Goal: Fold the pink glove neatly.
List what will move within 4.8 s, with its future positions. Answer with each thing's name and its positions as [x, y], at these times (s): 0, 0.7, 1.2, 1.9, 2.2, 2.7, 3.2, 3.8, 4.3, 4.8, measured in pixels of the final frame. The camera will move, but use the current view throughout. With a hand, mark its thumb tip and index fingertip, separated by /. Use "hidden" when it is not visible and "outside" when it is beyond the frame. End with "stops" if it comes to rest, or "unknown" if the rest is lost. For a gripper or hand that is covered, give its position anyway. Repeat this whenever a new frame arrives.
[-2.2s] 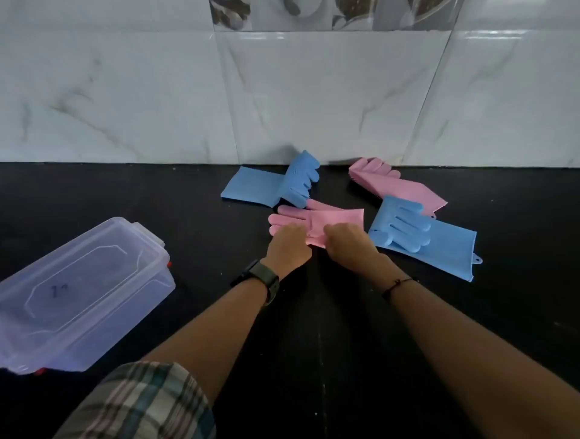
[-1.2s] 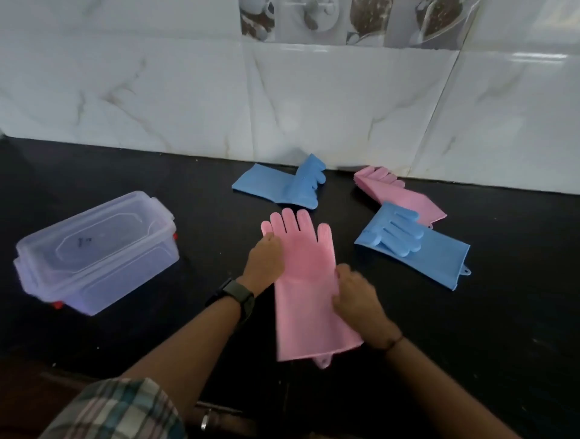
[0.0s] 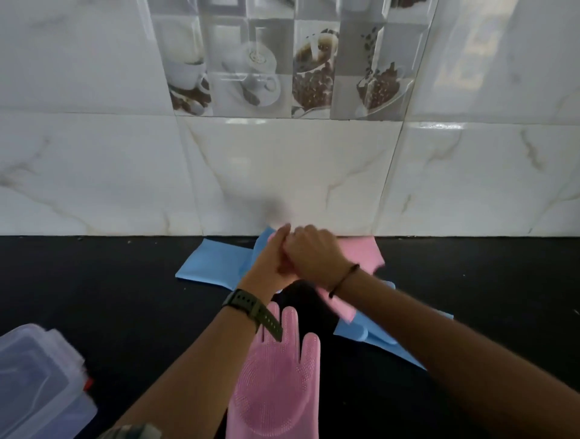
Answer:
pink rubber glove: [275, 389] [275, 389] [275, 389] outside outside outside outside [268, 426] [267, 410] [257, 417]
pink rubber glove: [352, 267] [273, 396] [279, 423] [270, 429] [277, 434] [273, 435] [272, 379] [272, 352] [273, 341] [260, 351]
left hand: [283, 234]/[303, 235] [246, 340]/[259, 325] [250, 391]/[241, 380] outside/[226, 409] outside/[230, 407] outside [290, 362]/[276, 369] [233, 418]/[253, 391] [231, 403]/[251, 384] [234, 369]/[237, 385]
right hand: [288, 245]/[290, 231] [290, 334]/[302, 343] [295, 387]/[294, 378] outside/[317, 404] outside/[319, 419] outside [310, 436]/outside outside/[295, 397] [315, 397]/[293, 379] [309, 364]/[303, 378]

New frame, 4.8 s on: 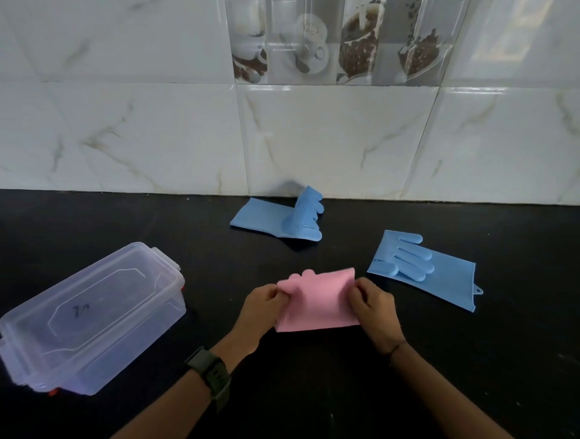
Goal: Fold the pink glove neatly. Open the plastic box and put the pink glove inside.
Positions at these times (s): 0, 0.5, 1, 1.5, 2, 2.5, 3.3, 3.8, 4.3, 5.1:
pink rubber glove: [317, 301] [312, 290] [341, 328] [327, 378] stops
pink rubber glove: [306, 279] [311, 279] [332, 297] hidden hidden hidden hidden hidden hidden hidden
clear plastic box: [101, 333] [101, 333] [101, 333] [123, 326] [130, 321] [152, 319] [240, 305] [228, 294] stops
clear plastic lid: [91, 309] [91, 309] [91, 309] [104, 297] [108, 297] [156, 282] [243, 269] [229, 258] [211, 348] [234, 385]
left hand: [287, 288]/[292, 298] [296, 268]/[271, 268] [311, 301]/[305, 307] [49, 301]/[40, 305] [4, 361]/outside [75, 311]/[66, 313] [173, 273]/[172, 283] [150, 262]/[137, 273] [78, 386]/[89, 351] [219, 368]/[225, 348]
right hand: [349, 285]/[344, 294] [340, 263]/[352, 268] [362, 300]/[366, 319] [142, 248]/[169, 267] [162, 254]/[167, 257] [204, 259]/[213, 251] [292, 272]/[300, 269] [279, 257]/[288, 254] [297, 343]/[282, 335] [356, 352]/[352, 332]

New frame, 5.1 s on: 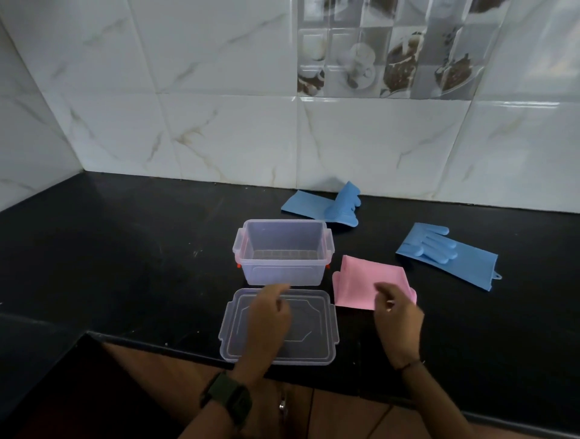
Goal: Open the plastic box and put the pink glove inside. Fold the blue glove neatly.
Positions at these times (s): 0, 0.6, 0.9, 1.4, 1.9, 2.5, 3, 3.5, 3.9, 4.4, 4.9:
pink rubber glove: [370, 282] [379, 284] [375, 271] [313, 171] [282, 244] [287, 252] stops
blue rubber glove: [449, 255] [449, 255] [449, 255] [449, 255] [449, 255] [449, 255] [458, 248] [447, 253] [437, 268] [456, 290] [456, 290]
blue rubber glove: [324, 205] [324, 205] [324, 205] [324, 205] [324, 205] [324, 205] [324, 205] [324, 205] [324, 205] [324, 205] [337, 201]
left hand: [279, 292]/[283, 283] [350, 279]/[339, 275] [357, 266]/[350, 265] [298, 179]/[299, 180] [266, 241]/[262, 235] [319, 209]/[319, 210] [421, 253]/[413, 239] [389, 229]/[387, 231] [394, 247]/[393, 238] [348, 220]/[345, 202] [349, 207]/[350, 198]
right hand: [381, 295]/[379, 282] [393, 291]/[403, 288] [390, 281]/[394, 274] [336, 179]/[337, 173] [302, 247]/[300, 245] [341, 205]/[339, 211] [462, 250]/[458, 239] [457, 275]/[450, 279] [436, 284]/[447, 290] [376, 216]/[379, 219] [355, 195]/[353, 196]

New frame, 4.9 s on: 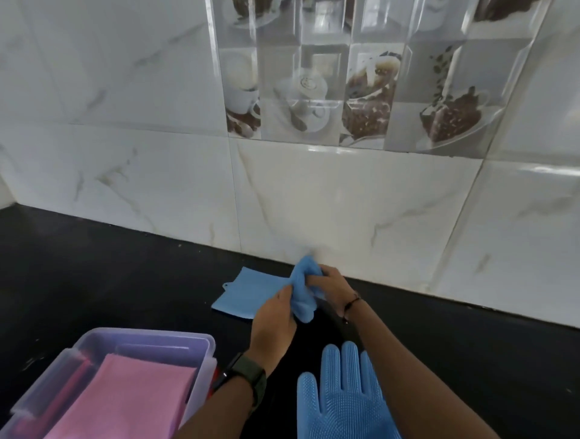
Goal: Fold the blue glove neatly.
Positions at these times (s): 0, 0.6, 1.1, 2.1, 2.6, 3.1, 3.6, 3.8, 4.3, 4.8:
blue rubber glove: [344, 403] [344, 403] [344, 403] [344, 403] outside outside outside outside outside outside
blue rubber glove: [270, 291] [359, 421] outside outside outside outside outside outside outside [355, 415]
left hand: [286, 304]/[292, 287] [305, 315]/[326, 314] outside/[332, 425] outside outside outside outside outside outside [307, 435]/outside
right hand: [303, 282]/[301, 282] [397, 348]/[378, 336] outside/[385, 417] outside outside outside outside outside outside outside

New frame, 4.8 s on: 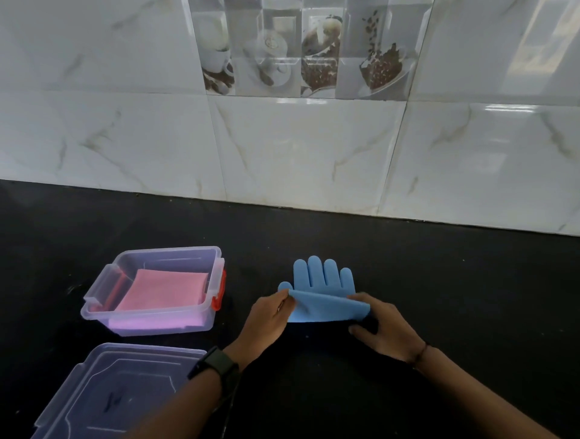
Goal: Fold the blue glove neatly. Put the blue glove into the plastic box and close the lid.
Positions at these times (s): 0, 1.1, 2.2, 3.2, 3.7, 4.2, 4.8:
pink rubber glove: [163, 293] [163, 293] [163, 293] [163, 293] [163, 293] [163, 293] [169, 316]
blue rubber glove: [324, 306] [323, 281] [163, 281] [167, 279] [167, 279] [167, 279] [183, 274]
blue rubber glove: [322, 279] [324, 277] [166, 265] [152, 270] hidden hidden hidden
clear plastic box: [156, 291] [156, 291] [156, 291] [156, 291] [156, 291] [170, 298] [185, 292]
clear plastic lid: [122, 396] [122, 396] [122, 396] [123, 400] [156, 270] [169, 274] [188, 267]
left hand: [292, 295]/[295, 302] [309, 280]/[299, 283] [132, 271]/[140, 267] [51, 408]/[65, 397] [93, 260]/[106, 267] [111, 260]/[114, 269] [131, 244]/[135, 253]
right hand: [349, 326]/[339, 300] [332, 276]/[343, 280] [177, 288]/[203, 271] [190, 434]/[186, 411] [213, 242]/[207, 256] [212, 248]/[223, 246] [238, 248]/[244, 253]

